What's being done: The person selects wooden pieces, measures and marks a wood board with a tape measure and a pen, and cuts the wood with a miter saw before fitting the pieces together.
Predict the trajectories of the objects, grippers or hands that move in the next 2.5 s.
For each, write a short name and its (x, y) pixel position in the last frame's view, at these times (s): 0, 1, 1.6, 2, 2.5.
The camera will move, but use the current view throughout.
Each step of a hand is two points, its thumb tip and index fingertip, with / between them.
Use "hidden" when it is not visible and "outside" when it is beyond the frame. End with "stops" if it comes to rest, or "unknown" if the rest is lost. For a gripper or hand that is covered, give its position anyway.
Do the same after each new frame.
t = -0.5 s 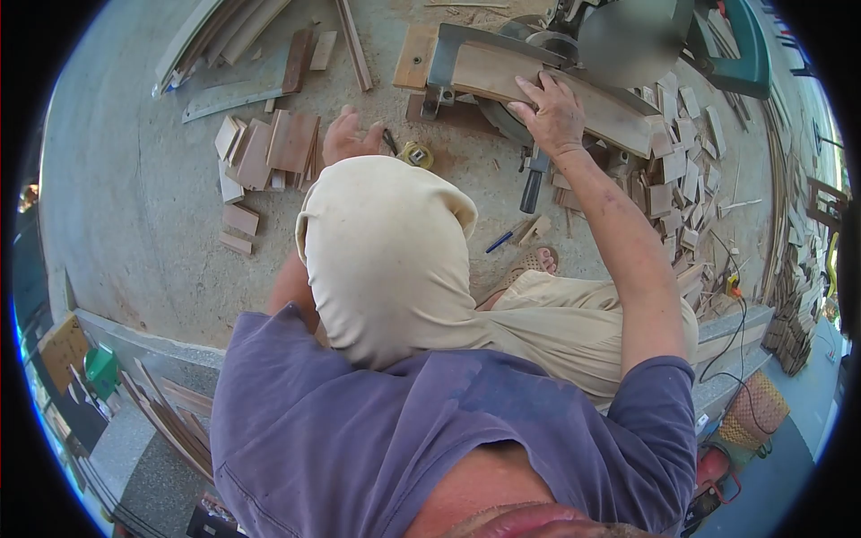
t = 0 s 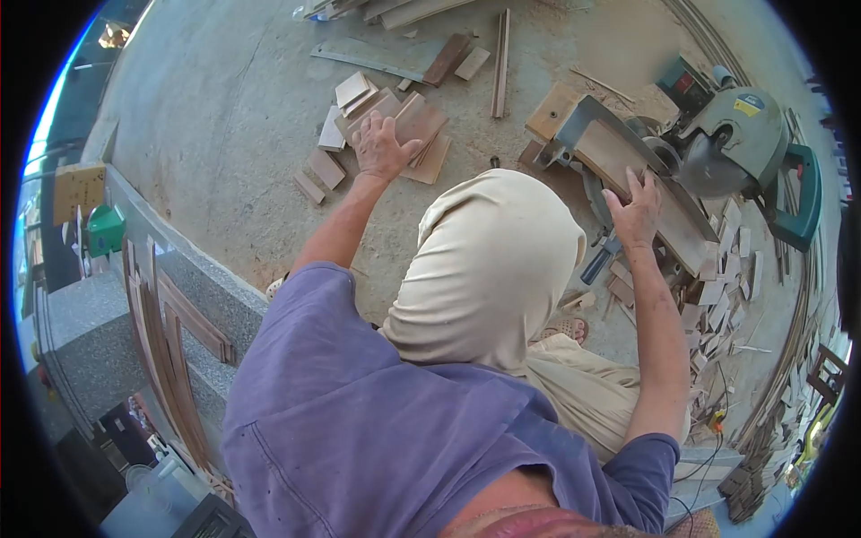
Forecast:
short brown wood piece: (416, 125) (585, 132) (618, 160) (617, 155) (612, 153)
left hand: (412, 139)/(393, 122) (564, 146)/(562, 139) (577, 175)/(570, 161) (585, 164)/(578, 149) (591, 169)/(581, 154)
right hand: (611, 192)/(629, 168) (611, 145)/(591, 140) (635, 184)/(639, 182) (613, 180)/(639, 180) (608, 178)/(639, 174)

